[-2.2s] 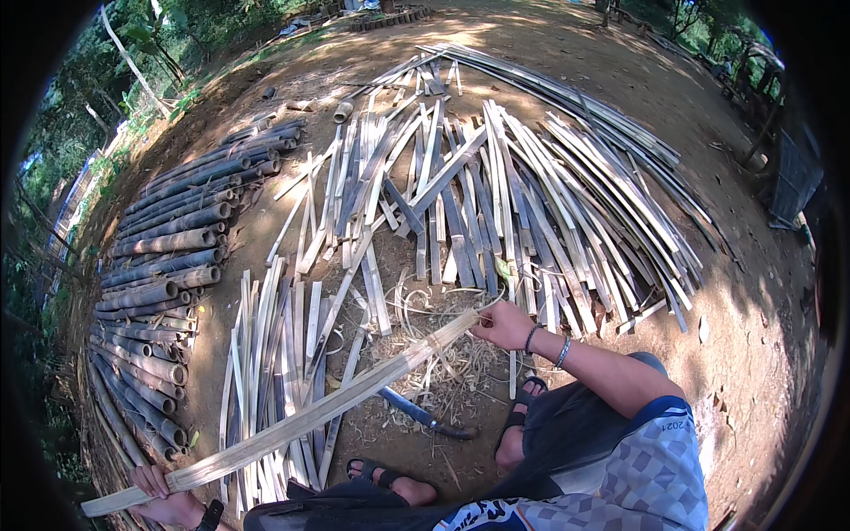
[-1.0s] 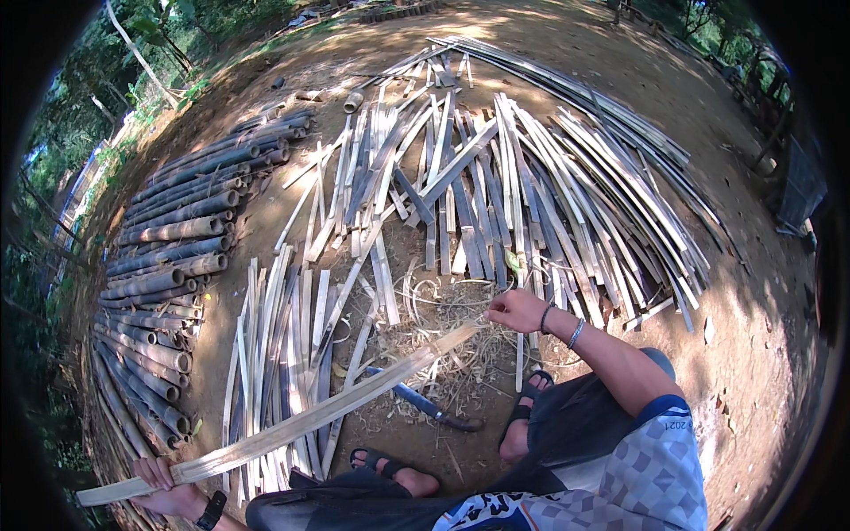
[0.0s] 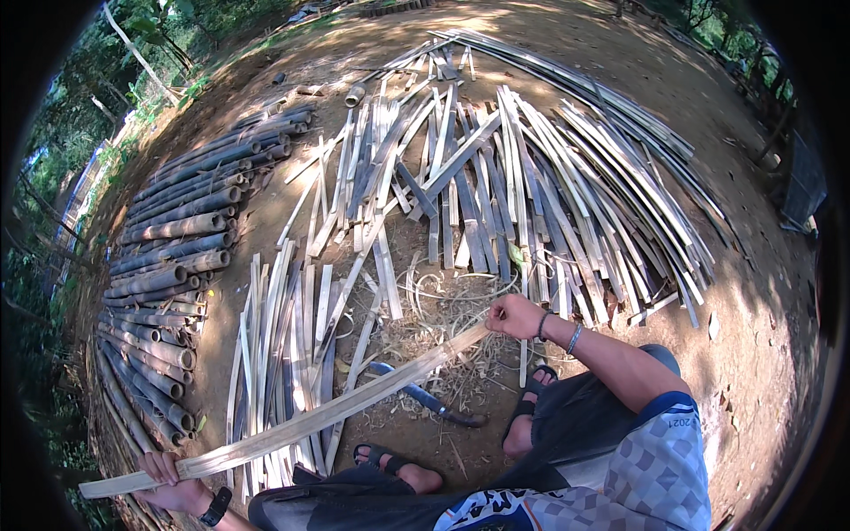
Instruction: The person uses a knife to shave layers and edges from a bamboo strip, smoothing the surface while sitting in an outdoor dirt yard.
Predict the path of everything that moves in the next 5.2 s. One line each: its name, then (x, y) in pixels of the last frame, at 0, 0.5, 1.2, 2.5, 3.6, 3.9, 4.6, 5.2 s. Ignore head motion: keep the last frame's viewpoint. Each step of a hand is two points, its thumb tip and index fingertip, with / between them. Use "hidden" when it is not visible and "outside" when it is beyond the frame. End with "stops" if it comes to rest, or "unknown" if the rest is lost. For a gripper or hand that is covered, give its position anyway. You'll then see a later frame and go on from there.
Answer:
long flat bamboo strip: (292, 430) (293, 429) (268, 409) (299, 435) (298, 430) (296, 431) (294, 415) (297, 416)
left hand: (128, 481)/(150, 478) (128, 483)/(151, 479) (126, 502)/(146, 492) (127, 482)/(149, 480) stops
right hand: (488, 326)/(497, 323) (491, 320)/(499, 322) (502, 318)/(515, 311) (482, 331)/(487, 331) (479, 321)/(488, 314) (479, 324)/(488, 317) stops

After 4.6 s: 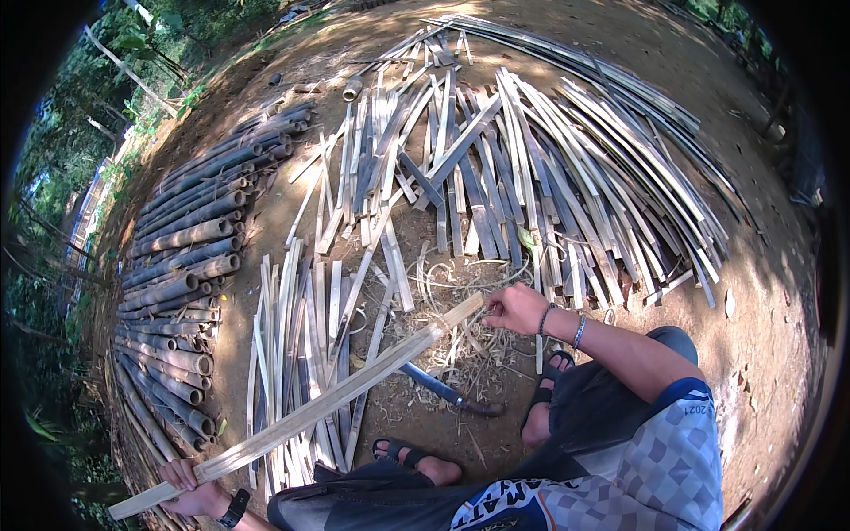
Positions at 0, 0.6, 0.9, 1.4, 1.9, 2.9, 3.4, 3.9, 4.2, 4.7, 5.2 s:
long flat bamboo strip: (305, 416) (309, 417) (295, 416) (240, 468) (230, 479) (289, 431) (254, 478) stops
machete knife with dark handle: (442, 390) (442, 390) (442, 390) (439, 390) (433, 390) (271, 502) (375, 360) (368, 429) (397, 415) (398, 411) (387, 420)
left hand: (151, 494)/(173, 488) (151, 489)/(173, 484) (152, 503)/(174, 490) (168, 519)/(193, 496) (167, 530)/(189, 510) (158, 509)/(182, 494) outside/(191, 516) (163, 522)/(190, 501) stops
right hand: (487, 323)/(496, 311) (495, 314)/(499, 310) (499, 326)/(510, 317) (478, 414)/(484, 397) (475, 405)/(481, 390) outside (419, 405)/(439, 403) (407, 451)/(422, 449) (417, 431)/(432, 439) (415, 425)/(429, 436) (411, 432)/(422, 442)

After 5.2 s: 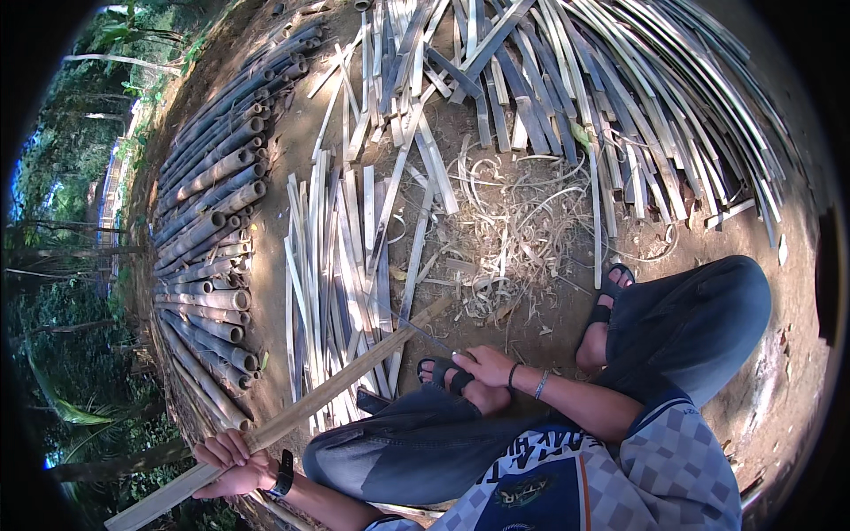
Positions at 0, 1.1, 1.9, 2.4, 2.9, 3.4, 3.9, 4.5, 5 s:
long flat bamboo strip: (286, 421) (283, 419) (284, 418) (284, 418) (283, 421) (286, 417) (288, 417) (282, 426) (174, 323)
machete knife with dark handle: (432, 341) (442, 330) (414, 343) (425, 334) (404, 345) (432, 327) (432, 328) (419, 337) (444, 306)
left hand: (191, 493)/(220, 467) (187, 489)/(217, 463) (186, 488)/(217, 462) (187, 487)/(218, 463) (190, 493)/(219, 466) (189, 491)/(219, 465) (187, 491)/(218, 465) (193, 498)/(222, 469) (206, 312)/(157, 329)
right hand: (458, 354)/(469, 364) (453, 356)/(459, 368) (445, 362)/(452, 368) (445, 358)/(454, 366) (444, 362)/(454, 369) (451, 355)/(461, 362) (450, 356)/(461, 357) (454, 356)/(465, 361) (471, 324)/(484, 340)

